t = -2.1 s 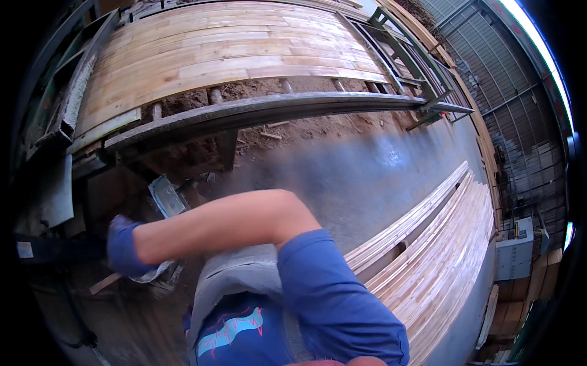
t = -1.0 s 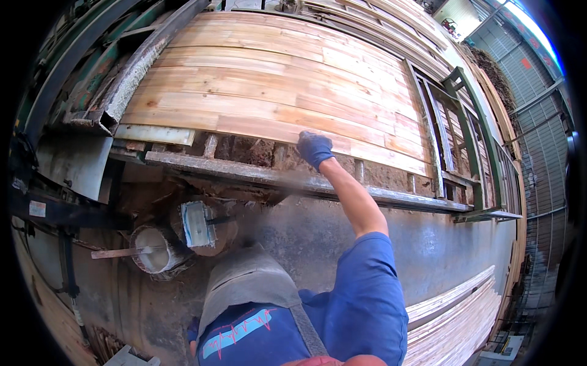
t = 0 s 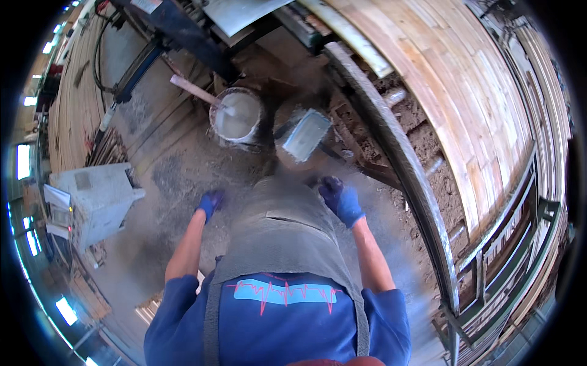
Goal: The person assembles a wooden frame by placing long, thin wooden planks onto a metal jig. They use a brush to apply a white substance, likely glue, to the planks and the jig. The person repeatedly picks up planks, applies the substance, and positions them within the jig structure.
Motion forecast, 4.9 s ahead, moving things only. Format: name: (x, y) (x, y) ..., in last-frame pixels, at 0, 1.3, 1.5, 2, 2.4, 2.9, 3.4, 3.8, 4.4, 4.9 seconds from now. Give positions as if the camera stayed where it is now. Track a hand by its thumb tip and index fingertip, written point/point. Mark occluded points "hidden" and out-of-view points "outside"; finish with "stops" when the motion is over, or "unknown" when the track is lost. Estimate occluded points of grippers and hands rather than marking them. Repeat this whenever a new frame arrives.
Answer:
metal putty knife: hidden (467, 64) (472, 55) (479, 40) (478, 20) (292, 233) (325, 285) (320, 287) (314, 290) (241, 254)
left hand: (222, 189)/(226, 194) (348, 114)/(356, 98) (253, 173)/(251, 170) (247, 245)/(253, 248) (237, 260)/(244, 263) (207, 267)/(215, 266) (226, 291)/(232, 291) (228, 305)/(234, 305) (212, 263)/(220, 262) (259, 266)/(267, 267)
right hand: (323, 188)/(325, 183) (483, 92)/(485, 93) (518, 85)/(518, 89) (482, 40)/(483, 42) (502, 27)/(497, 25) outside/(357, 300) (337, 299)/(336, 288) (311, 281)/(314, 273) (320, 297)/(322, 291) (256, 291)/(256, 278)

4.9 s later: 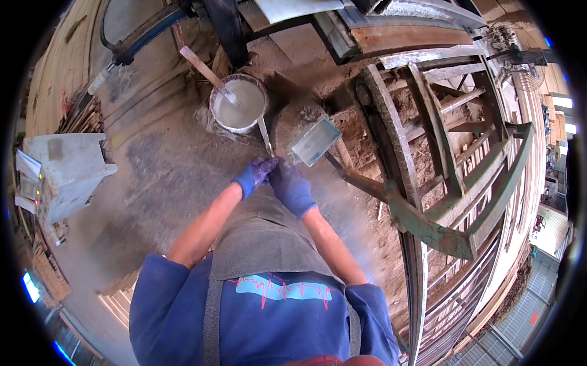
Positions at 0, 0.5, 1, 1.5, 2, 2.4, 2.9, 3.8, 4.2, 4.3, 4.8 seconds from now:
metal putty knife: (267, 142) (291, 123) (297, 122) stops
wooden stirring stick: (208, 74) (208, 74) (208, 74) (209, 87) (201, 147) (255, 187) (269, 202) (283, 191) (280, 183) (282, 189) (288, 181)
left hand: (275, 160)/(279, 166) (285, 135)/(276, 134) (244, 135)/(238, 128) (196, 71)/(203, 60) (187, 128)/(177, 140) (216, 180)/(214, 192) (168, 172)/(171, 177) (158, 187)/(163, 194) (144, 184)/(149, 191) (147, 185)/(152, 192) (151, 184)/(157, 191)
right hand: (275, 175)/(278, 163) (311, 259)/(309, 258) (273, 269)/(270, 266) (258, 268)/(255, 267) (224, 165)/(218, 169) (236, 153)/(231, 156) (242, 190)/(238, 194) (246, 180)/(254, 188) (249, 171)/(260, 173) (253, 184)/(264, 186) (251, 169)/(265, 173)

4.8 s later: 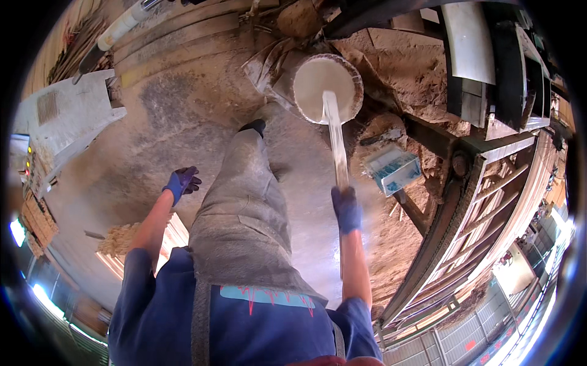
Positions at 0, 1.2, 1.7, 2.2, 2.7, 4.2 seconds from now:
wooden stirring stick: (341, 178) (326, 175) (326, 161) (311, 190) (303, 180) (375, 241)
round glue bucket: (327, 89) (327, 89) (327, 89) (327, 89) (324, 89) (387, 197)
left hand: (194, 166)/(198, 172) (183, 152)/(186, 158) (206, 137)/(206, 144) (272, 85)/(267, 86) (311, 59)/(307, 43) (312, 146)/(302, 136)
right hand: (335, 189)/(344, 191) (322, 188)/(327, 188) (324, 179)/(328, 173) (308, 223)/(316, 213) (299, 203)/(301, 200) (377, 251)/(378, 247)

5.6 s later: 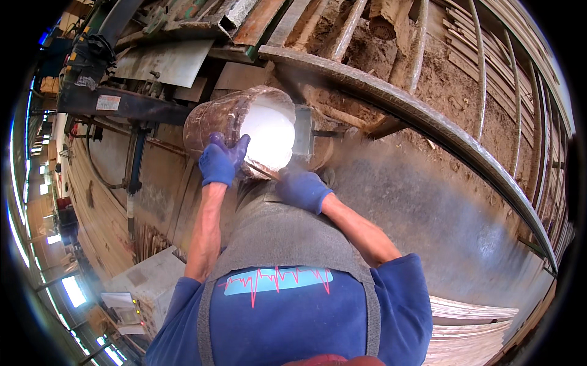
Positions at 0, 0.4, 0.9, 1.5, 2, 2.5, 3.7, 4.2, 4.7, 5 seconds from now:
wooden stirring stick: (286, 179) (287, 182) (285, 179) (285, 179) (285, 180) (298, 190) (338, 189) (370, 205) (363, 214) (357, 210)
left hand: (247, 140)/(219, 140) (248, 140)/(220, 141) (249, 138)/(221, 138) (248, 138)/(219, 138) (246, 141)/(216, 140) (222, 147)/(201, 146) (216, 143)/(201, 141) (217, 144)/(204, 145) (218, 143)/(206, 144) (219, 147)/(202, 147)
right hand: (282, 182)/(286, 184) (283, 184)/(287, 182) (283, 183)/(288, 180) (282, 182)/(288, 180) (282, 184)/(288, 183) (285, 186)/(286, 184) (352, 204)/(354, 192) (386, 224)/(385, 210) (383, 235)/(382, 224) (370, 243)/(372, 239)

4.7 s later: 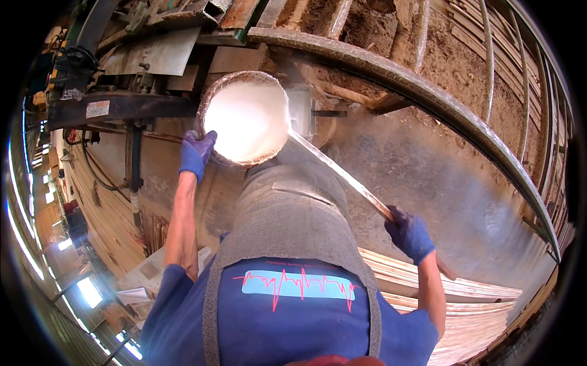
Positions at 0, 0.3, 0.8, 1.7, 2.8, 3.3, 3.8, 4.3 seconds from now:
metal putty knife: hidden hidden hidden hidden (234, 110) (295, 109) (275, 150) (230, 170)
wooden stirring stick: (369, 197) (363, 192) (339, 183) (321, 154) (204, 153) stops
round glue bucket: (244, 118) (245, 117) (244, 124) (232, 141) (252, 143) (244, 137) stops
left hand: (214, 133)/(203, 134) (216, 137)/(199, 138) (223, 150)/(205, 154) (214, 163)/(206, 169) (226, 139)/(225, 136) (201, 160)/(210, 159) (197, 207)/(205, 212) (197, 210)/(203, 214)
right hand: (389, 222)/(389, 210) (377, 228)/(378, 223) (340, 190)/(338, 195) (330, 179)/(327, 182) (229, 155)/(236, 162) (288, 124)/(299, 127) (279, 163)/(284, 165) (236, 181)/(241, 185)

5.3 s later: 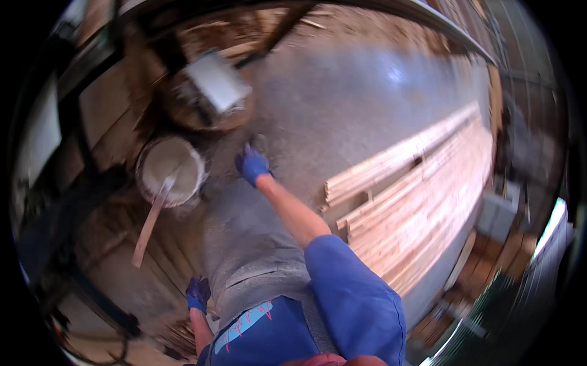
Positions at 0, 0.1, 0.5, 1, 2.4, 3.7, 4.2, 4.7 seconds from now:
bunch of long thin wooden planks: (417, 183) (417, 183) (417, 183) (417, 183) (409, 197) (415, 202) (446, 199) (454, 184)
left hand: (193, 276)/(200, 274) (189, 267)/(196, 266) (184, 191)/(188, 195) (325, 139)/(317, 146) (379, 196)/(379, 187) (375, 200)/(374, 191) (427, 226)/(419, 211) (440, 234)/(432, 227)
right hand: (240, 158)/(247, 145) (283, 184)/(286, 176) (322, 239)/(317, 243) (337, 260)/(335, 261) (348, 221)/(348, 228) (356, 227)/(356, 232) (407, 228)/(401, 226) (440, 219)/(431, 209)

